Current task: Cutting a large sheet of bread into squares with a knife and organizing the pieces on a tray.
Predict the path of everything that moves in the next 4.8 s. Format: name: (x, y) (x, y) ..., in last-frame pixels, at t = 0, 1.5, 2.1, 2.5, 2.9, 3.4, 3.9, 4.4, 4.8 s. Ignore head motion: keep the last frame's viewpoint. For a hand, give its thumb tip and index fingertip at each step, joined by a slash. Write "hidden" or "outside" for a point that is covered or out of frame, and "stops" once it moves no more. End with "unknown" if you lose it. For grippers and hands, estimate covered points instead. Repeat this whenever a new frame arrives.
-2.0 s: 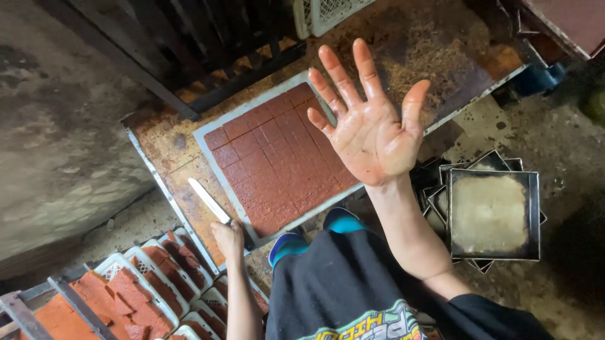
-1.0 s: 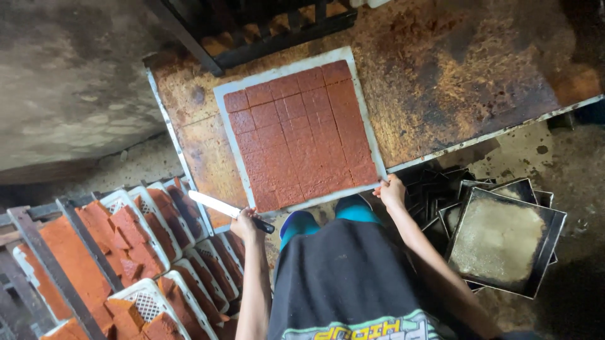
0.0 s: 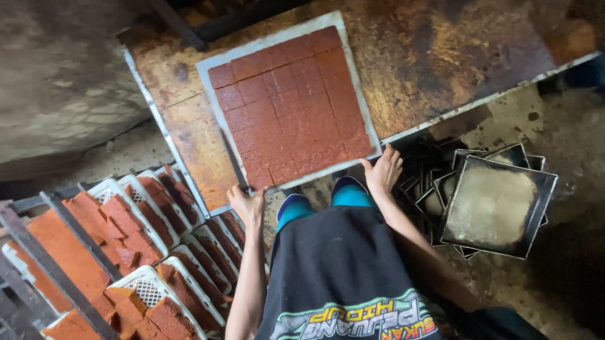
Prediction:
long knife with black handle: (235, 165) (357, 155) (358, 157) (358, 155) (349, 165) (339, 176) (333, 153) (335, 128) (351, 131)
left hand: (270, 188)/(244, 186) (355, 164)/(346, 166) (345, 173)/(341, 158) (343, 176)/(338, 163) (330, 190)/(327, 186) (328, 195)/(321, 195) (325, 179)/(316, 176) (328, 154)/(319, 154) (350, 142)/(341, 142)
right hand: (361, 161)/(389, 145) (376, 142)/(392, 135) (366, 144)/(381, 134) (367, 142)/(382, 133) (366, 142)/(380, 133) (364, 143)/(377, 133) (368, 139)/(384, 128) (358, 159)/(368, 142) (351, 149)/(360, 122)

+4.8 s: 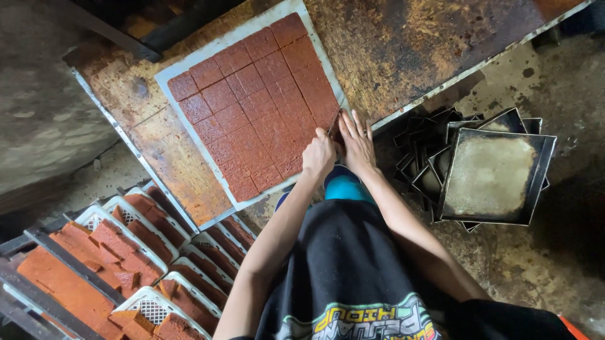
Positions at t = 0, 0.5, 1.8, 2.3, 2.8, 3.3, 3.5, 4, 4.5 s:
left hand: (332, 138)/(324, 139) (324, 148)/(315, 137) (311, 149)/(310, 149) (311, 153)/(307, 146) (312, 153)/(308, 148) (311, 154)/(305, 144) (316, 148)/(308, 144) (318, 147)/(314, 145) (318, 148)/(315, 146)
right hand: (333, 146)/(339, 117) (331, 144)/(337, 117) (474, 118)/(410, 85) (459, 131)/(421, 97) (424, 147)/(423, 107) (496, 136)/(429, 109) (417, 117)/(392, 104) (331, 168)/(336, 133) (333, 160)/(335, 128)

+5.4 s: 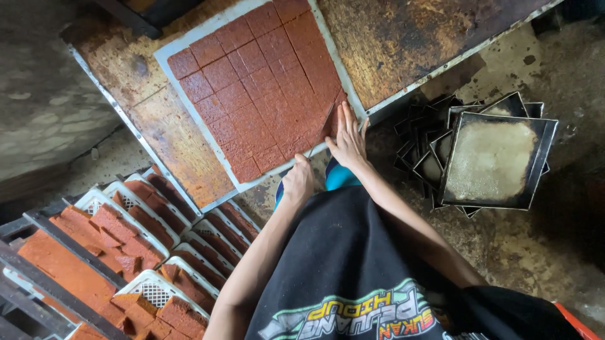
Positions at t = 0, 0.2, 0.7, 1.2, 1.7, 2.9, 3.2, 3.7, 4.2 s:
long knife with black handle: (320, 132) (318, 137) (316, 145) (310, 160) (316, 150) (310, 100) (331, 91) (331, 88) (326, 90)
left hand: (304, 165)/(302, 165) (304, 164)/(302, 164) (302, 176)/(303, 173) (301, 184)/(295, 186) (310, 169)/(302, 173) (303, 130)/(296, 133) (328, 103)/(319, 103) (328, 100)/(320, 103) (315, 119)/(306, 108)
right hand: (325, 139)/(339, 105) (321, 139)/(338, 105) (321, 137)/(339, 105) (323, 138)/(339, 106) (323, 139)/(339, 107) (322, 111)/(335, 83) (329, 107)/(334, 77) (329, 113)/(333, 80) (326, 106)/(335, 76)

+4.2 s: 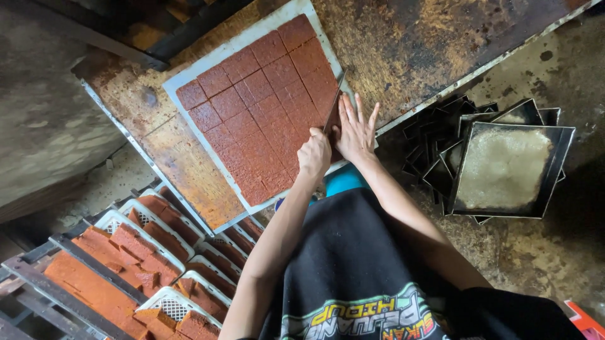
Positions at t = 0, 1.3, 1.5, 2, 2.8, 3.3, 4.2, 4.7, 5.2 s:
long knife with black handle: (332, 110) (320, 139) (317, 145) (309, 163) (304, 169) (300, 183) (251, 180) (248, 173) (328, 81)
left hand: (321, 139)/(312, 128) (308, 163)/(301, 153) (306, 171)/(298, 163) (299, 185)/(294, 183) (296, 193)/(289, 193) (290, 210)/(284, 211) (263, 206)/(244, 204) (259, 199)/(246, 201) (328, 96)/(318, 96)
right hand: (332, 128)/(340, 99) (316, 153)/(327, 124) (318, 153)/(328, 124) (311, 167)/(318, 141) (307, 168)/(317, 142) (308, 171)/(317, 145) (289, 191)/(301, 148) (290, 171)/(307, 131) (328, 105)/(335, 74)

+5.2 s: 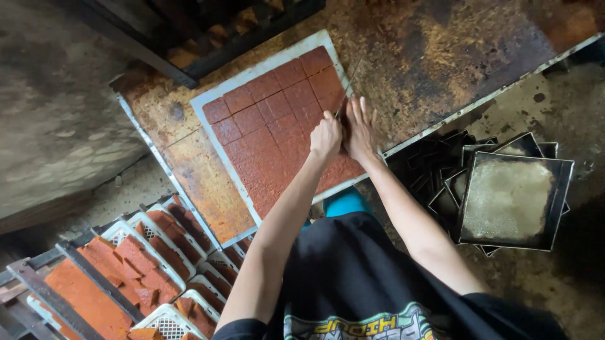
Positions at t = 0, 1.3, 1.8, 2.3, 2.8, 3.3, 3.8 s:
long knife with black handle: (339, 107) (340, 110) (335, 123) (324, 141) (316, 155) (311, 161) (311, 166)
left hand: (339, 120)/(330, 121) (326, 129)/(318, 123) (320, 144)/(312, 135) (313, 155)/(306, 145) (306, 170)/(297, 163) (300, 179)/(292, 170) (301, 179)/(293, 169)
right hand: (340, 127)/(347, 100) (341, 140)/(342, 107) (335, 131)/(342, 105) (324, 161)/(328, 136) (319, 163)/(326, 137) (310, 187)/(312, 161) (311, 186)/(313, 161)

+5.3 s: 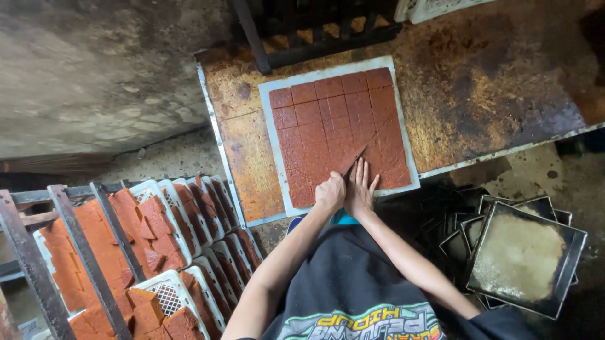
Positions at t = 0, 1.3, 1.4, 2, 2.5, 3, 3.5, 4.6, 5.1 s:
long knife with black handle: (350, 165) (347, 172) (346, 172) (336, 182) (337, 182) (331, 188) (323, 196) (319, 196) (306, 178)
left hand: (338, 181)/(332, 169) (337, 186)/(324, 179) (332, 187)/(323, 179) (318, 198)/(314, 187) (319, 198)/(315, 190) (311, 207)/(308, 196) (300, 219)/(298, 209) (305, 215)/(299, 213) (303, 201)/(290, 200)
right hand: (344, 186)/(355, 163) (341, 187)/(354, 164) (339, 186)/(353, 164) (338, 185)/(354, 161) (332, 193)/(351, 165) (330, 192)/(351, 165) (331, 191)/(349, 164) (329, 189)/(348, 163) (321, 198)/(345, 163)

